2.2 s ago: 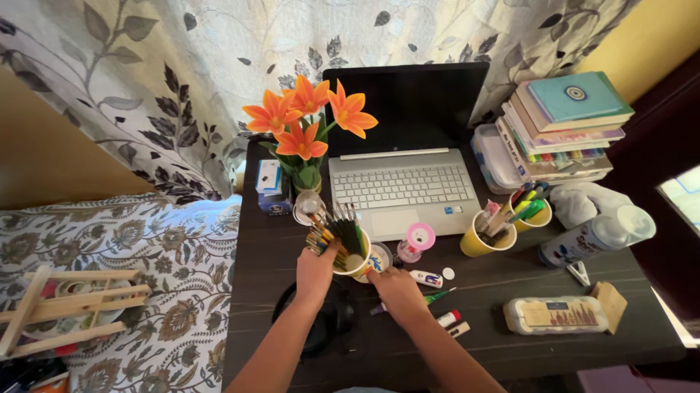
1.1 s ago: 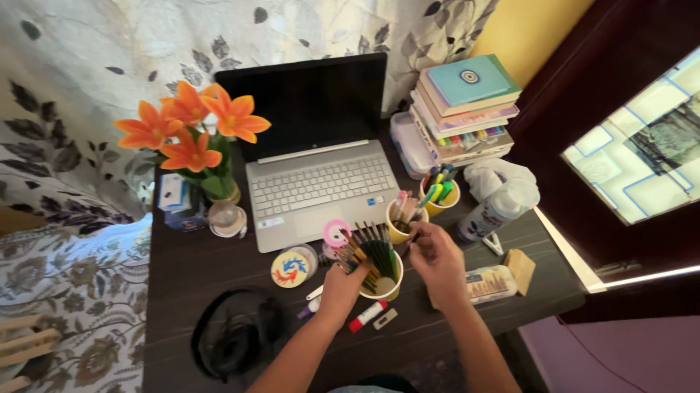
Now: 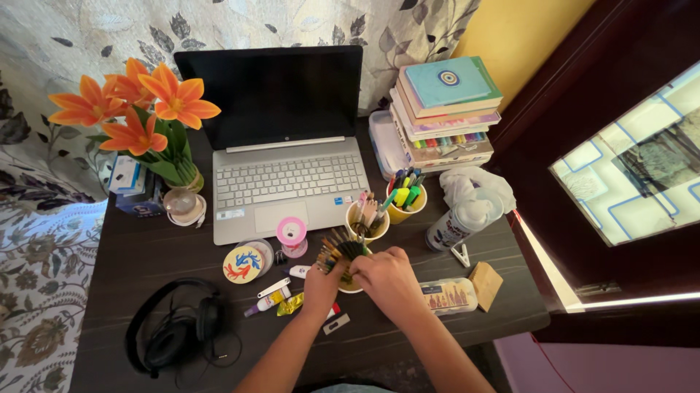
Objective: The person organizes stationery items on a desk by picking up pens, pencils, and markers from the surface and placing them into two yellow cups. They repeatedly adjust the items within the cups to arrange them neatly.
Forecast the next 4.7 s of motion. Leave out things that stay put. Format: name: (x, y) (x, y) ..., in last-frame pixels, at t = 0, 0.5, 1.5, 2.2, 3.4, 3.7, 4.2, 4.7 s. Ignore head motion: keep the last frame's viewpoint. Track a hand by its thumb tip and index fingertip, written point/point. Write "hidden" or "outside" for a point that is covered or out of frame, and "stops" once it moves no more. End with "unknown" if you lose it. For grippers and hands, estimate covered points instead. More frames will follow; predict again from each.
yellow paper cup for paintbrushes: (351, 275) (354, 273) (360, 278) (351, 272) (297, 282) (306, 278) (323, 274) (321, 273)
bunch of paintbrushes: (342, 250) (350, 248) (356, 254) (342, 248) (280, 258) (294, 250) (319, 247) (319, 246)
white glue bottle with blue cap: (300, 272) (300, 272) (300, 272) (300, 272) (327, 264) (334, 261) (361, 262) (359, 259)
left hand: (344, 259)/(340, 265) (351, 255)/(349, 262) (350, 259)/(345, 269) (338, 258)/(336, 263) (281, 269)/(282, 275) (290, 261)/(291, 262) (310, 256)/(305, 262) (308, 256)/(304, 258)
right hand: (355, 276)/(357, 274) (353, 277)/(355, 273) (373, 268)/(373, 250) (377, 253)/(378, 244) (320, 281)/(317, 270) (331, 269)/(329, 252) (355, 267)/(365, 258) (359, 261)/(383, 228)

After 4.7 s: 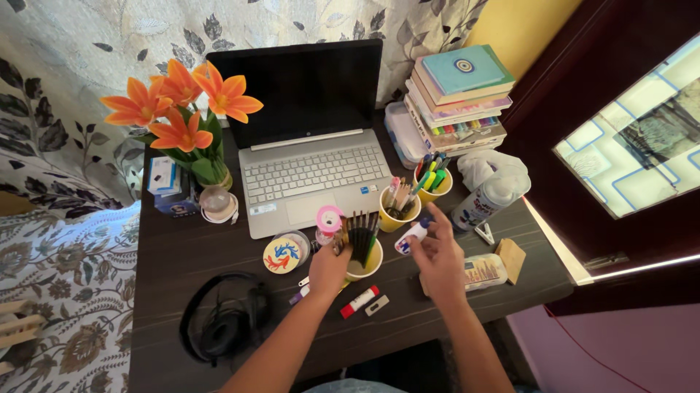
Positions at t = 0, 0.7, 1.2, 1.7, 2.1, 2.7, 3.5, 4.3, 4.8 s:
yellow paper cup for paintbrushes: (363, 260) (368, 248) (370, 250) (374, 252) (381, 258) (388, 257) stops
bunch of paintbrushes: (359, 235) (367, 219) (373, 220) (378, 223) (391, 226) (396, 226) stops
white glue bottle with blue cap: (411, 238) (378, 232) hidden hidden hidden hidden hidden hidden hidden
left hand: (350, 244)/(344, 248) (357, 227)/(354, 229) (361, 226)/(360, 230) (367, 228)/(364, 232) (378, 232)/(377, 238) (382, 234)/(380, 237) (387, 234)/(384, 239) (391, 236)/(385, 232) (390, 239)/(380, 233)
right hand: (412, 240)/(432, 207) (373, 236)/(378, 225) (372, 241)/(378, 240) (378, 244)/(381, 243) (390, 251)/(389, 252) (391, 248)/(391, 249) (397, 244)/(399, 245) stops

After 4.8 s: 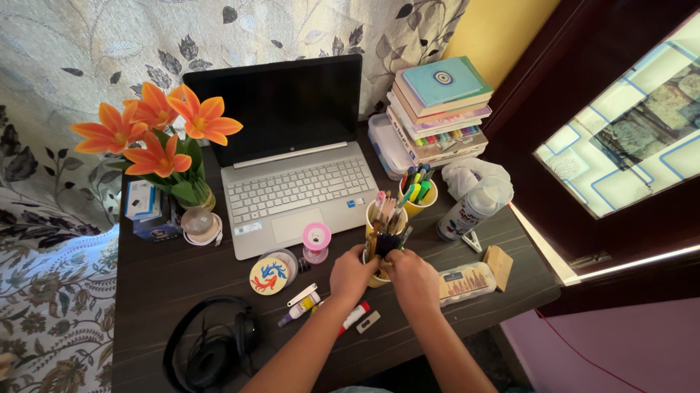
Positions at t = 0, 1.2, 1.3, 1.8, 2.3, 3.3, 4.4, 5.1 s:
glue bottle with purple cap: (300, 309) (300, 309) (300, 309) (300, 309) (280, 319) (323, 261) (382, 259) hidden
left hand: (379, 256)/(369, 250) (379, 272)/(362, 257) (379, 274)/(364, 259) (375, 271)/(364, 258) (375, 271)/(359, 258) (377, 277)/(361, 273) (378, 267)/(367, 261) (372, 264)/(366, 259)
right hand: (387, 265)/(390, 262) (384, 267)/(391, 266) (377, 264)/(389, 268) (302, 305)/(302, 301) (295, 310)/(296, 308) (327, 268)/(321, 249) (383, 262)/(381, 257) (378, 265)/(379, 261)

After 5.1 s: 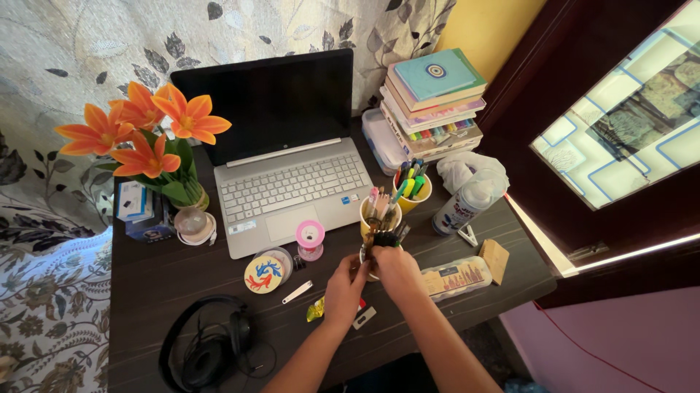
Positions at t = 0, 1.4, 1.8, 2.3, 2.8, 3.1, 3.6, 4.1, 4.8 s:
left hand: (366, 263)/(361, 257) (366, 265)/(361, 262) (366, 265)/(360, 262) (367, 264)/(360, 262) (369, 263)/(360, 261) (369, 264)/(360, 257) (372, 261)/(365, 244) (370, 257)/(365, 245) (379, 250)/(373, 233)
right hand: (373, 264)/(374, 260) (374, 266)/(375, 265) (373, 265)/(373, 263) (386, 254)/(382, 250) (388, 257)/(379, 254) (389, 260)/(385, 251) (405, 248)/(410, 236) (399, 251)/(402, 238) (390, 244)/(395, 235)

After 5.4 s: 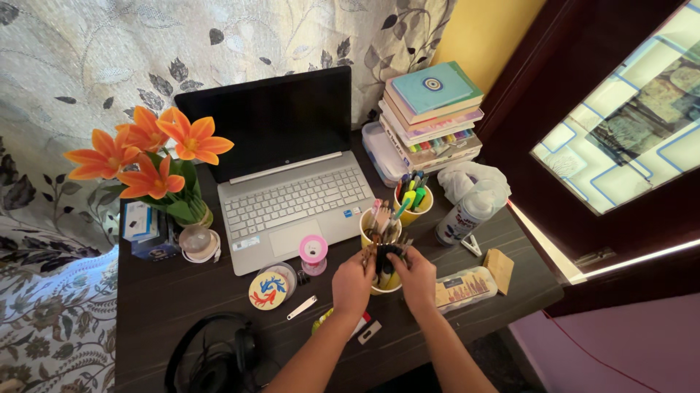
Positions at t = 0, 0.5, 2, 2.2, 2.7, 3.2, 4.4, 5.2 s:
red and white glue stick: (361, 322) (361, 322) (361, 322) (361, 322) (361, 322) (356, 334) (424, 266) (394, 280)
left hand: (373, 257)/(374, 252) (373, 259)/(373, 253) (375, 282)/(361, 256) (347, 280)/(346, 268) (342, 322)/(337, 312) (346, 339)/(347, 321) (365, 267)/(360, 277) (371, 277)/(364, 271)
right hand: (390, 256)/(395, 251) (388, 259)/(394, 254) (394, 264)/(401, 259) (401, 262)/(404, 261) (431, 263)/(420, 259) (446, 265)/(427, 269) (411, 265)/(423, 240) (392, 265)/(400, 249)

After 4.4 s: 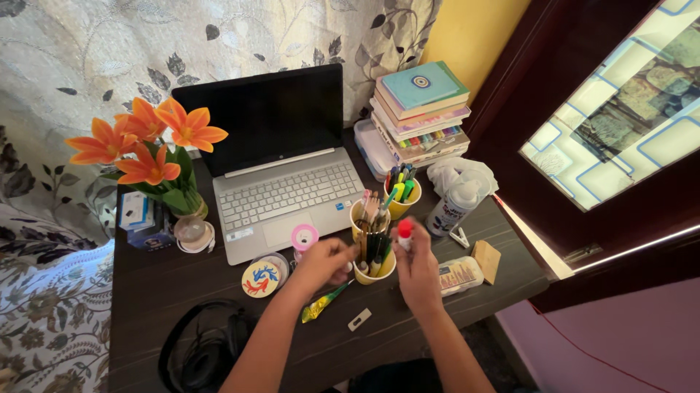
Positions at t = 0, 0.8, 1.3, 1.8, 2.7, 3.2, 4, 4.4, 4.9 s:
red and white glue stick: (405, 235) (381, 252) (373, 246) stops
left hand: (355, 249)/(350, 260) (361, 261)/(356, 258) (362, 260)/(365, 261) (364, 259)/(364, 260) (366, 257)/(364, 262) (363, 262)/(365, 264) (363, 249)/(362, 237) (362, 242)/(363, 240) (364, 244)/(365, 243)
right hand: (397, 244)/(409, 221) (379, 245)/(387, 230) (377, 246)/(379, 233) (370, 248)/(373, 242) (368, 251)/(371, 247) (368, 252)/(372, 248) (387, 246)/(395, 230) (382, 245)/(383, 236) (381, 242)/(381, 237)

